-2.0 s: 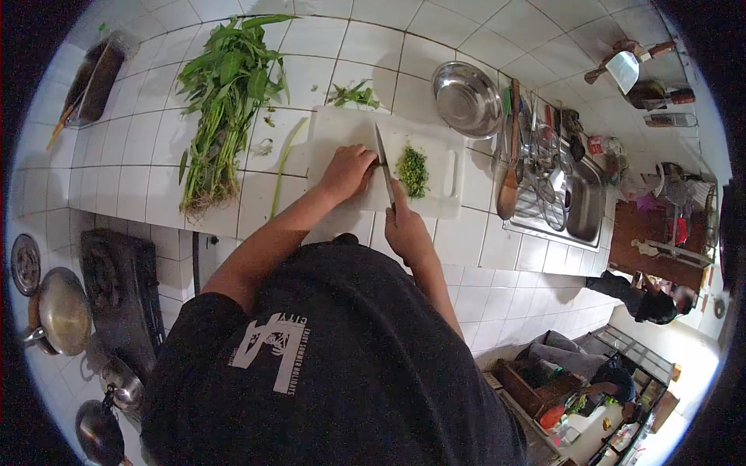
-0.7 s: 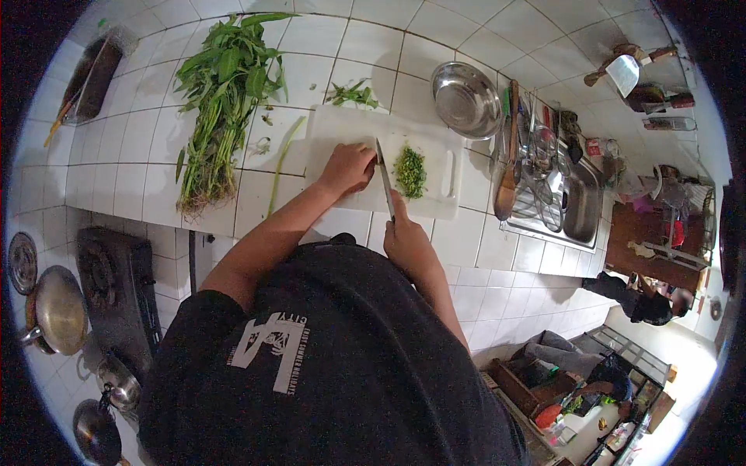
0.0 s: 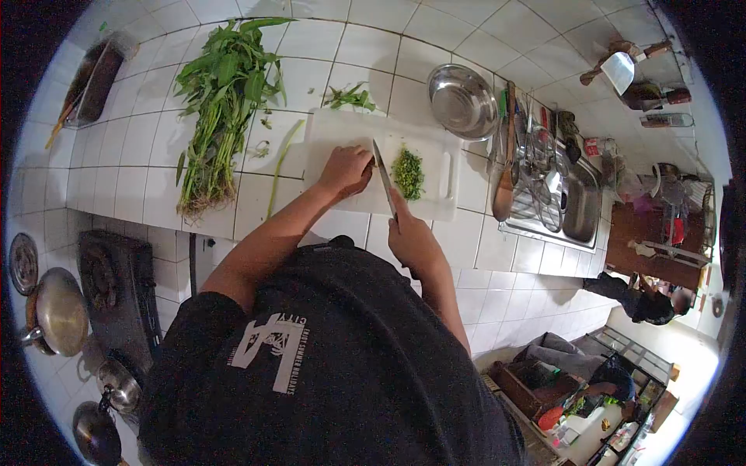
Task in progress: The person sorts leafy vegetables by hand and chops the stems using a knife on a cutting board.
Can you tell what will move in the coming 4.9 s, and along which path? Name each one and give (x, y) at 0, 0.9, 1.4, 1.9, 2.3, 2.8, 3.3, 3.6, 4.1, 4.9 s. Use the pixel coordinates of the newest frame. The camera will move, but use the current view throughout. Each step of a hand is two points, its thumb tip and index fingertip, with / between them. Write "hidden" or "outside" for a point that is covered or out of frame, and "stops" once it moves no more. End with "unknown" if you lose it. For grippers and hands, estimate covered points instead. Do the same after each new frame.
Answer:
kitchen knife with black handle: (386, 185) (382, 176) (378, 172) (382, 169) (391, 184) (386, 187) (381, 179) (377, 160) (382, 181) (381, 179)
right hand: (395, 222)/(397, 187) (390, 215)/(393, 178) (377, 219)/(386, 184) (385, 213)/(390, 180) (394, 223)/(403, 191) (392, 233)/(396, 199) (382, 223)/(389, 191) (377, 204)/(387, 168) (386, 226)/(393, 188) (384, 226)/(393, 185)

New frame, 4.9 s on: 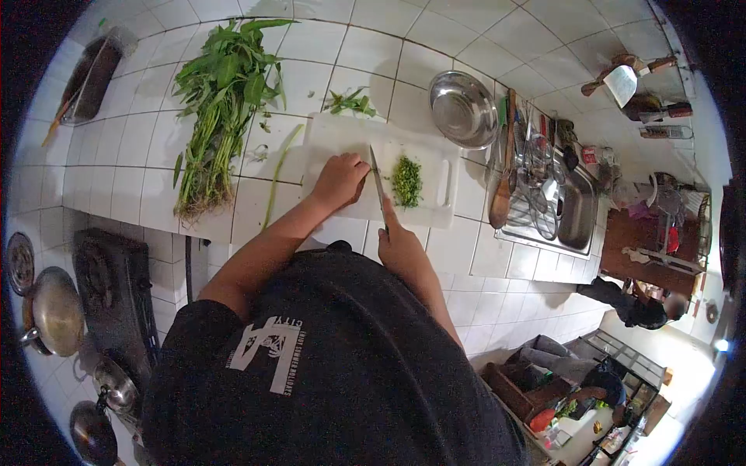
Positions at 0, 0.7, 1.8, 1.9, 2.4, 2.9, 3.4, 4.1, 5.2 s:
kitchen knife with black handle: (380, 188) (398, 184) (376, 183) (374, 176) (380, 190) (370, 164) (372, 178) (375, 186) (369, 167)
right hand: (382, 234)/(392, 193) (390, 227)/(407, 193) (381, 231)/(387, 195) (378, 224)/(385, 189) (389, 236)/(392, 198) (376, 211)/(382, 175) (374, 228)/(381, 190) (381, 233)/(387, 193) (372, 216)/(380, 179)

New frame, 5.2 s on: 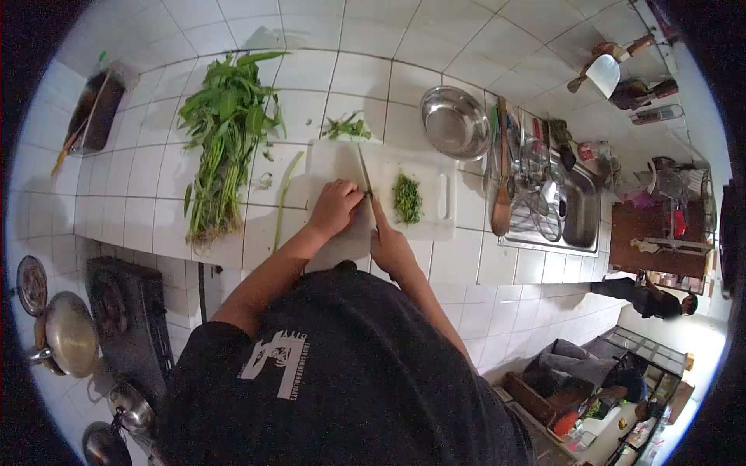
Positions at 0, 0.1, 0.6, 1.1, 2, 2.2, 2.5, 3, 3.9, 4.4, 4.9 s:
kitchen knife with black handle: (368, 188) (372, 196) (369, 184) (376, 205) (369, 185) (373, 190) (383, 202) (380, 203) (369, 187) (419, 220) (424, 216)
small bunch of green stems: (364, 195) (363, 194) (364, 194) (362, 193) (361, 194) (356, 196) (357, 194) (358, 194) (356, 192) (388, 199) (398, 201)
left hand: (354, 204)/(358, 198) (355, 202)/(357, 197) (353, 207)/(361, 196) (352, 198)/(358, 192) (349, 206)/(360, 193) (347, 205)/(359, 193) (353, 203)/(357, 191) (351, 203)/(358, 194) (350, 198)/(356, 188) (394, 200)/(392, 195) (403, 202)/(405, 191)
right hand: (375, 234)/(380, 198) (381, 243)/(385, 204) (373, 235)/(381, 199) (378, 248)/(383, 206) (370, 232)/(379, 193) (379, 244)/(389, 199) (388, 250)/(393, 205) (382, 247)/(386, 205) (371, 239)/(380, 197) (413, 246)/(426, 225) (418, 249)/(423, 240)

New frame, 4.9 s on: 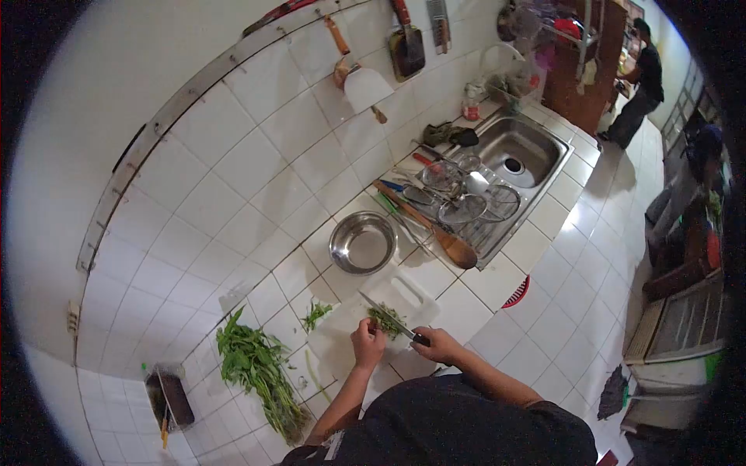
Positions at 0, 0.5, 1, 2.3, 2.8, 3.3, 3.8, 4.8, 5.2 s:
kitchen knife with black handle: (397, 323) (380, 327) (383, 322) (379, 329) (377, 330) (376, 332) (365, 341) (357, 342) (358, 340)
small bunch of green stems: (374, 330) (369, 332) (369, 332) (363, 337) (363, 340) (355, 338) stops
left hand: (378, 327)/(372, 320) (367, 335)/(368, 332) (372, 336)/(371, 331) (366, 337)/(363, 334) (365, 339)/(362, 337) (359, 337)/(356, 336) (357, 347)/(352, 340) stops
right hand: (413, 345)/(414, 335) (400, 345)/(399, 336) (401, 343)/(401, 337) (396, 347)/(398, 338) (395, 348)/(395, 338) (396, 349)/(395, 338) (384, 358)/(375, 341) stops

